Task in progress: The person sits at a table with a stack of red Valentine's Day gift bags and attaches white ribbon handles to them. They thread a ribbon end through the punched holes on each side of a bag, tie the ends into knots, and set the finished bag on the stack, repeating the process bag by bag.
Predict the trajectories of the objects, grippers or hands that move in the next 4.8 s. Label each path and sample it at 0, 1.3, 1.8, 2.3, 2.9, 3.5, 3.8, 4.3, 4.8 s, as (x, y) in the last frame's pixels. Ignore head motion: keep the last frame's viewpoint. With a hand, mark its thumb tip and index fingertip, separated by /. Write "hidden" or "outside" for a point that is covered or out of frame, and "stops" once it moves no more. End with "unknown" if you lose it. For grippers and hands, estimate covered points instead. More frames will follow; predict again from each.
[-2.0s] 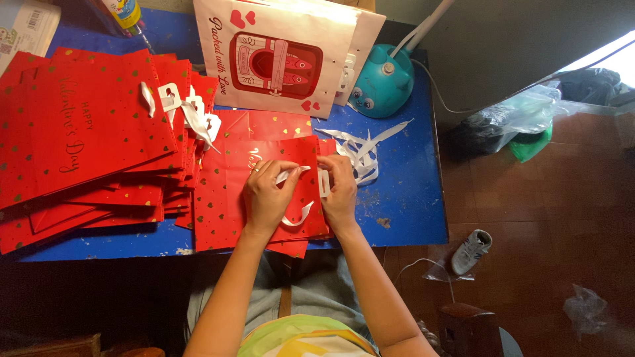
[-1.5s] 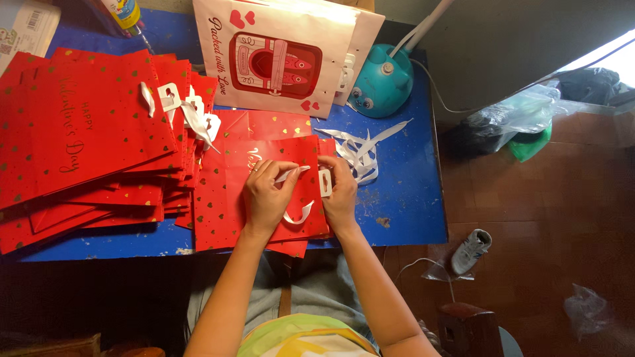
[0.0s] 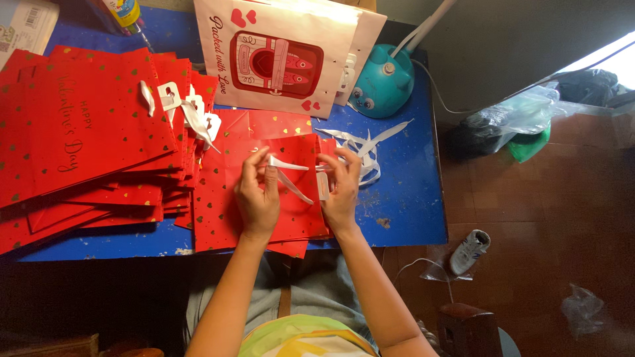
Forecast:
red Valentine's gift bag with gold hearts: (258, 192) (257, 194) (259, 194) (259, 195) (258, 195) (259, 197) (258, 197) (280, 198) (278, 199)
white ribbon handle: (278, 171) (282, 183) (287, 186) (288, 184) (328, 169) (329, 179) (332, 188) (340, 189) (348, 190)
left hand: (271, 164)/(267, 152) (280, 183)/(280, 162) (282, 179)/(281, 161) (287, 177)/(286, 164) (299, 179)/(295, 175) (314, 199)/(294, 165) (303, 195)/(298, 175) (311, 244)/(323, 211) (285, 220)/(283, 190)
right hand: (316, 174)/(322, 156) (315, 173)/(320, 155) (316, 175)/(321, 166) (312, 178)/(315, 166) (348, 159)/(343, 157) (375, 174)/(358, 174) (364, 190)/(340, 179) (303, 213)/(296, 210) (364, 224)/(353, 213)

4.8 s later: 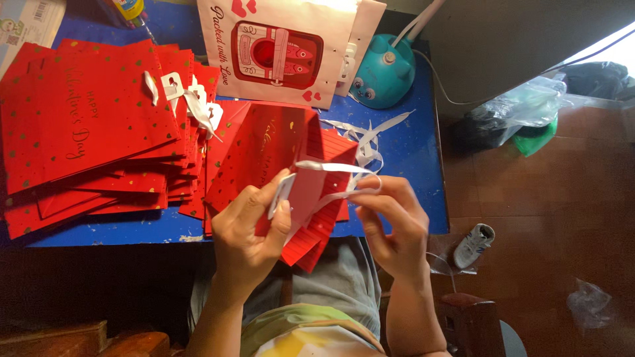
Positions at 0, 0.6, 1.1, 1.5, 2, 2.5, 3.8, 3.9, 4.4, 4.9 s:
red Valentine's gift bag with gold hearts: (278, 180) (275, 181) (277, 209) (259, 192) (265, 199) (264, 199) (261, 182) stops
white ribbon handle: (347, 174) (302, 167) (353, 199) hidden hidden hidden hidden hidden hidden hidden
white ribbon handle: hidden hidden hidden hidden (352, 185) (353, 183) (338, 170) (337, 170) (339, 169) (341, 166)
left hand: (285, 202)/(283, 172) (280, 199)/(280, 172) (308, 279)/(305, 266) (326, 218)/(317, 193) (339, 214)/(314, 174) (342, 221)/(324, 179) (315, 198)/(306, 182) (311, 193)/(305, 181) (307, 193)/(305, 183) (306, 188)/(305, 185)
right hand: (363, 207)/(352, 196) (349, 219)/(352, 200) (347, 199)/(348, 182) (324, 195)/(321, 189) (347, 197)/(342, 197) (365, 188)/(364, 176) (324, 185)/(321, 181) (322, 187)/(319, 181) stops

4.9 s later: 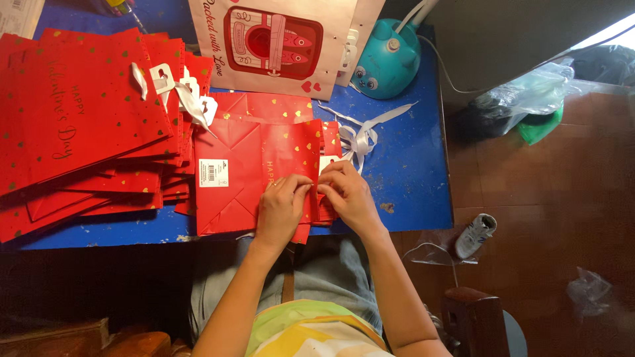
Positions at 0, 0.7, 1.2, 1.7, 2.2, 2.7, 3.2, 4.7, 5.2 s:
white ribbon handle: (343, 161) (347, 158) (345, 156) (301, 181) (322, 176) (333, 183) (307, 176) (288, 169) (281, 168)
left hand: (306, 184)/(306, 181) (311, 183)/(306, 180) (315, 185)/(309, 181) (298, 177)/(298, 182) (280, 173)/(281, 175) (289, 173)/(291, 175) (318, 189)/(311, 184) (307, 176)/(299, 172) (300, 174)/(295, 172)
right hand: (320, 186)/(322, 181) (325, 187)/(324, 180) (326, 188)/(325, 180) (326, 189)/(324, 181) (356, 172)/(357, 166) (390, 179)/(394, 166) (337, 187)/(336, 177) (331, 188)/(333, 184) (331, 189)/(333, 184)

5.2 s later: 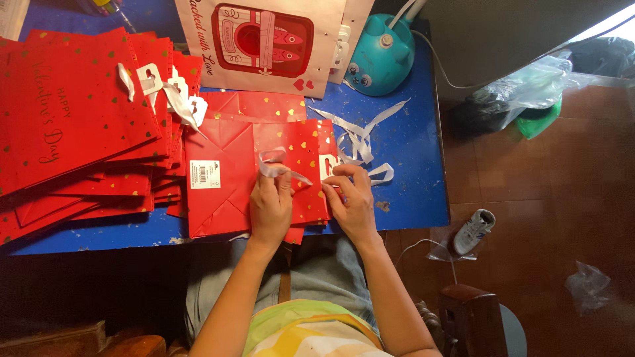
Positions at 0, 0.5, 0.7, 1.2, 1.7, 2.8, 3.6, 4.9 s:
white ribbon handle: (274, 167) (280, 158) (267, 158) (297, 187) (278, 210) (292, 191) stops
left hand: (293, 172)/(288, 170) (301, 177)/(294, 180) (299, 178)/(293, 176) (305, 203)/(301, 198) (232, 231)/(247, 213) (300, 158)/(296, 157) (310, 148)/(307, 151) (308, 166)/(304, 171)
right hand: (326, 187)/(328, 182) (324, 187)/(325, 177) (326, 187)/(325, 176) (320, 192)/(325, 176) (319, 192)/(325, 175) (321, 194)/(324, 174) (323, 162)/(323, 141) (333, 156)/(332, 152)

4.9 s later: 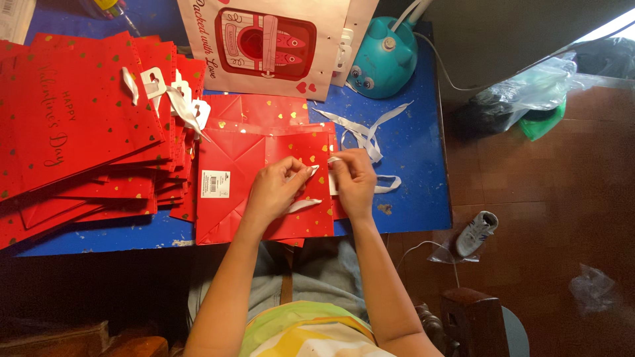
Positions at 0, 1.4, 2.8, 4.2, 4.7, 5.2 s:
white ribbon handle: (296, 198) (301, 181) (306, 181) (329, 173) (353, 176) (323, 165)
left hand: (310, 170)/(306, 175) (296, 158)/(300, 173) (295, 166)/(298, 151) (315, 173)/(318, 162) (333, 183)/(321, 176) (308, 191)/(298, 180)
right hand: (335, 160)/(334, 156) (332, 164)/(332, 159) (347, 160)/(346, 154) (351, 154)/(349, 155) (377, 169)/(374, 164) (327, 183)/(317, 170)

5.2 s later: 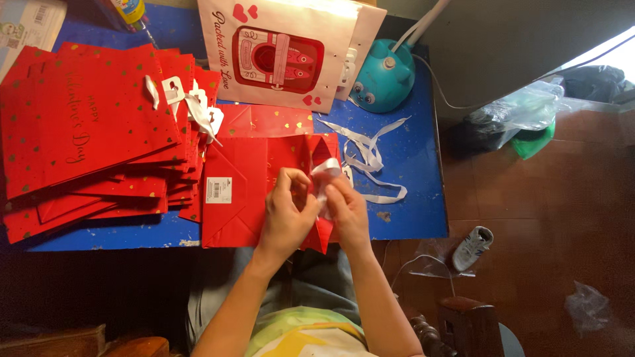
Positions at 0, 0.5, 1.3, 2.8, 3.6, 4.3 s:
red Valentine's gift bag with gold hearts: (268, 192) (299, 206) (286, 189) (123, 129) stops
white ribbon handle: (325, 174) (325, 180) (324, 194) (185, 103) stops
white ribbon handle: (385, 190) (385, 190) (385, 190) (361, 170) (348, 182) (343, 182)
left hand: (313, 195)/(304, 184) (324, 232)/(320, 216) (320, 213)/(306, 192) (332, 211)/(316, 176) (309, 201)/(305, 187) (304, 204)/(307, 199)
right hand: (330, 190)/(320, 178) (308, 238)/(303, 232) (340, 259)/(362, 192) (373, 178)/(369, 172) (345, 200)/(347, 193) (325, 206)/(323, 200)

